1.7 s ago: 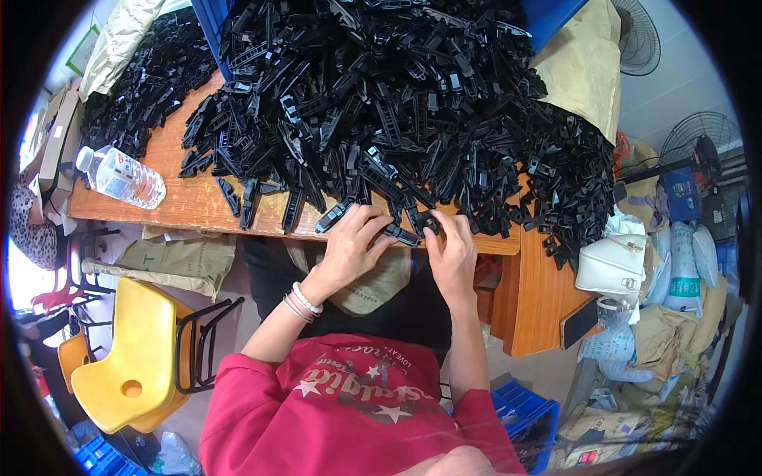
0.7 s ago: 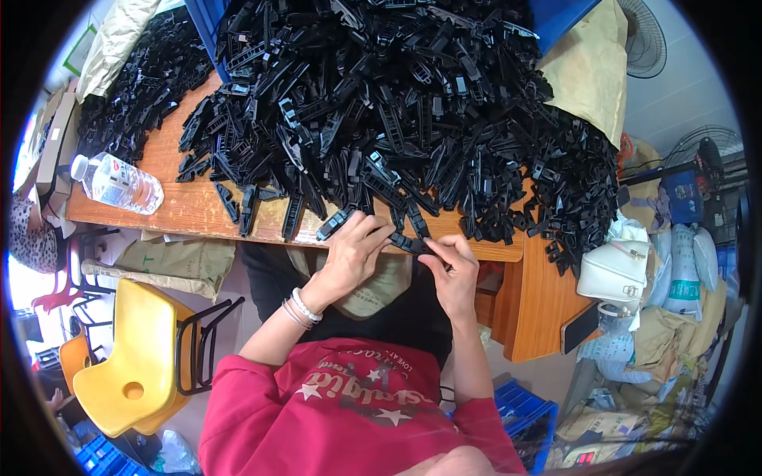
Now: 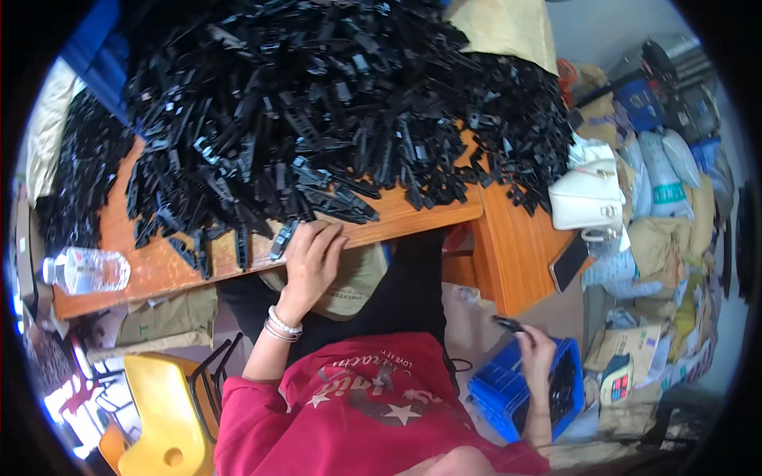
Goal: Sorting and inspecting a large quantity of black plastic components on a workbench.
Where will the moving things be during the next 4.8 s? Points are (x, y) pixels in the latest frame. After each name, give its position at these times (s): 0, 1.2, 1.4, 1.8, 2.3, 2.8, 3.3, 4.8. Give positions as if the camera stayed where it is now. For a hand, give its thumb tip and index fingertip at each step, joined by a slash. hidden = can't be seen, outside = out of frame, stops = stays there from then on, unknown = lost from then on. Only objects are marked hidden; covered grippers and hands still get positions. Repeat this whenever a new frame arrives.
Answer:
small black plastic clip: hidden hidden hidden hidden (444, 207) (385, 224) (369, 233) hidden
left hand: (342, 239)/(338, 227) (325, 227)/(326, 221) (331, 228)/(330, 219) (331, 218)/(335, 182) (351, 254)/(362, 225) (350, 236)/(344, 215) (351, 240)/(349, 222) (378, 233)/(358, 215)
right hand: (526, 334)/(527, 327) (493, 307)/(502, 296) (487, 286)/(488, 278) (437, 203)/(440, 189) (434, 207)/(439, 201) (392, 236)/(388, 214) (370, 244)/(375, 226) (429, 217)/(437, 206)

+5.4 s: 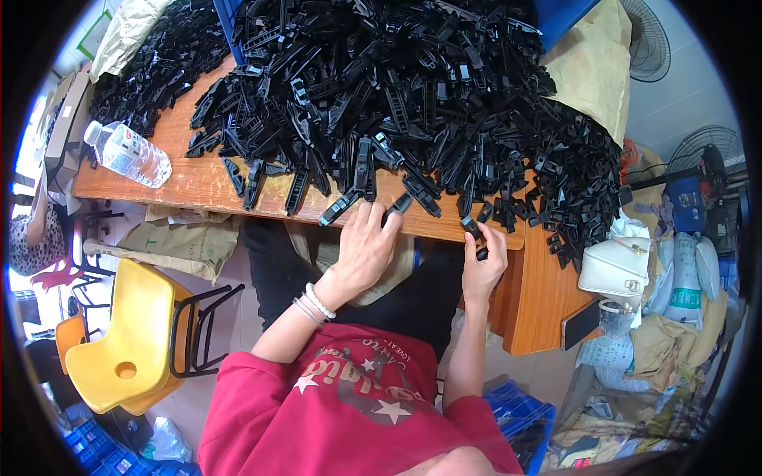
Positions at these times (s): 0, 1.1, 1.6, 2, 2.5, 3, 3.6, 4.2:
long black plastic component: (396, 208) (421, 297) hidden hidden hidden hidden hidden hidden
long black plastic component: (421, 195) (421, 195) (421, 195) (422, 195) (424, 206) (420, 209) (435, 222) (448, 235)
small black plastic clip: hidden hidden hidden hidden hidden (479, 226) (478, 232) (461, 243)
left hand: (391, 232)/(394, 222) (417, 255)/(413, 222) (404, 219)/(404, 210) (408, 200)/(423, 185) (413, 208)/(422, 195) (416, 225)/(422, 219) (449, 237)/(460, 220) (434, 232)/(439, 220)
right hand: (469, 234)/(480, 224) (431, 316)/(438, 301) (551, 469)/(553, 472) (525, 341)/(530, 334) (500, 220)/(504, 215) (475, 229)/(482, 218) (475, 240)/(484, 231) (457, 255)/(466, 241)

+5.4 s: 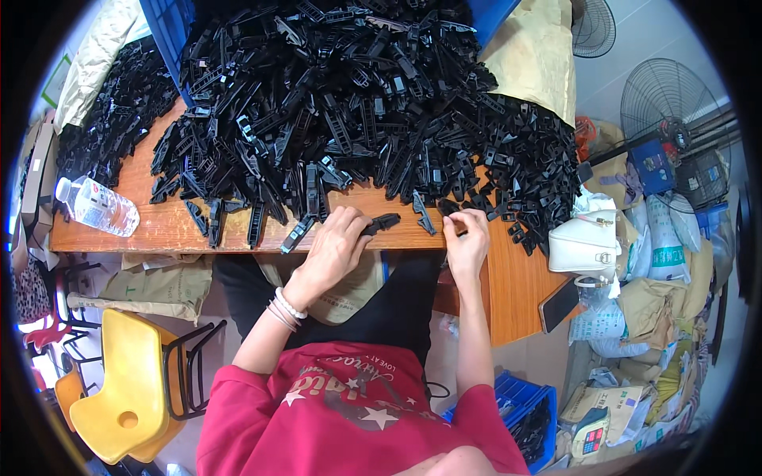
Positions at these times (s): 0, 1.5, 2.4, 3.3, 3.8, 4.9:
long black plastic component: (380, 224) (385, 268) hidden hidden hidden hidden
long black plastic component: (423, 213) (423, 213) (430, 218) (415, 226) (415, 232) hidden
small black plastic clip: hidden (455, 211) (454, 209) (438, 230) (427, 241) hidden
left hand: (368, 239)/(368, 224) (380, 254)/(377, 230) (407, 222)/(425, 206) (402, 232)/(398, 220) (400, 238)/(399, 228) (371, 229)/(367, 207)
right hand: (448, 219)/(454, 218) (405, 281)/(409, 266) (470, 231)/(469, 213) (441, 241)/(445, 226) (429, 253)/(432, 236) (474, 240)/(469, 229)

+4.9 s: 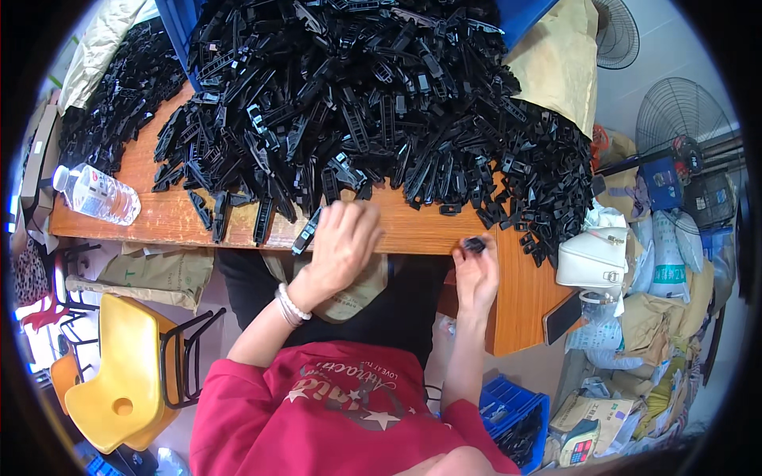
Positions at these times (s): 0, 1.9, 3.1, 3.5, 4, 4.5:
long glossy black plastic component: (307, 232) (307, 232) (363, 236) (369, 232) (375, 235) (418, 246)
small black plastic clip: (474, 245) (407, 240) hidden hidden hidden hidden
small black plastic clip: hidden hidden (474, 217) (432, 221) (392, 237) hidden
left hand: (382, 231)/(379, 209) (389, 250)/(392, 231) (347, 246)/(350, 230) (357, 239)/(357, 218) (356, 240)/(356, 223) (336, 231)/(335, 214)
right hand: (485, 248)/(481, 236) (407, 251)/(410, 235) (474, 222)/(476, 218) (427, 227)/(436, 211) (397, 247)/(399, 230) (435, 258)/(435, 238)

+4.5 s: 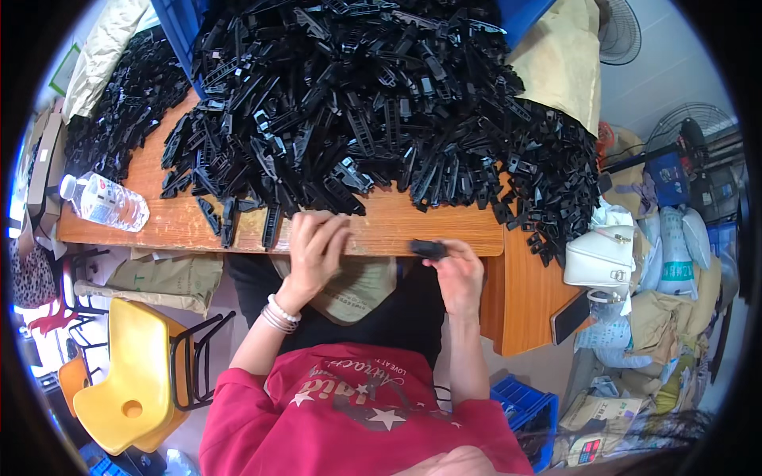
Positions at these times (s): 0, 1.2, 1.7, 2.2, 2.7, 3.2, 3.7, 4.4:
long black plastic component: hidden (386, 232) (386, 240) (543, 370) hidden hidden hidden hidden
long black plastic component: hidden (341, 224) (341, 224) (344, 220) (379, 234) (384, 222) (411, 240) (409, 245)
small black plastic clip: hidden (446, 229) (397, 241) hidden hidden hidden hidden hidden
small black plastic clip: hidden hidden hidden hidden hidden (481, 238) (424, 247) hidden
left hand: (346, 235)/(344, 218) (382, 255)/(385, 235) (367, 246)/(370, 231) (338, 233)/(335, 214) (366, 239)/(372, 224) (372, 240)/(375, 221) (393, 239)/(399, 226) (388, 246)/(398, 231)
right hand: (444, 260)/(444, 241) (443, 238)/(448, 224) (399, 246)/(400, 233) (540, 382)/(547, 378) (545, 300)/(547, 291) (491, 232)/(478, 228) (424, 258)/(431, 239) (411, 254)/(420, 237)

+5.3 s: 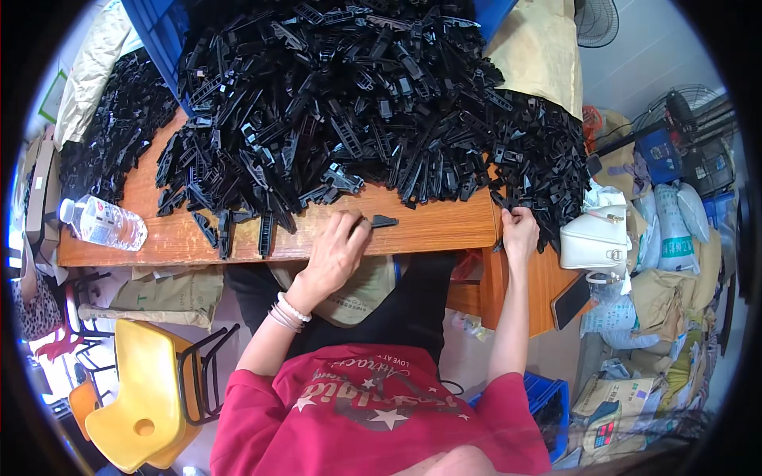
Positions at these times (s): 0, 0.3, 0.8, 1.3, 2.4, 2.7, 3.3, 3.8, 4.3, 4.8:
long black plastic component: (376, 223) (375, 226) (388, 233) (389, 232) (471, 277) hidden hidden hidden hidden hidden
small black plastic clip: hidden (516, 211) (431, 226) (400, 234) hidden hidden hidden hidden hidden hidden
left hand: (363, 240)/(369, 223) (368, 253)/(378, 239) (374, 237)/(384, 218) (383, 239)/(382, 227) (384, 239)/(377, 209) (343, 193)/(348, 175) (423, 257)/(431, 238) (483, 248)/(504, 208) (468, 242)/(482, 196) (457, 240)/(477, 212)
right hand: (502, 209)/(512, 214) (507, 207)/(514, 206) (429, 239)/(434, 225) (401, 244)/(406, 231) (484, 294)/(490, 281) (563, 436)/(572, 436) (531, 203)/(556, 186) (494, 162)/(511, 156) (479, 158)/(484, 151) (515, 206)/(528, 190)

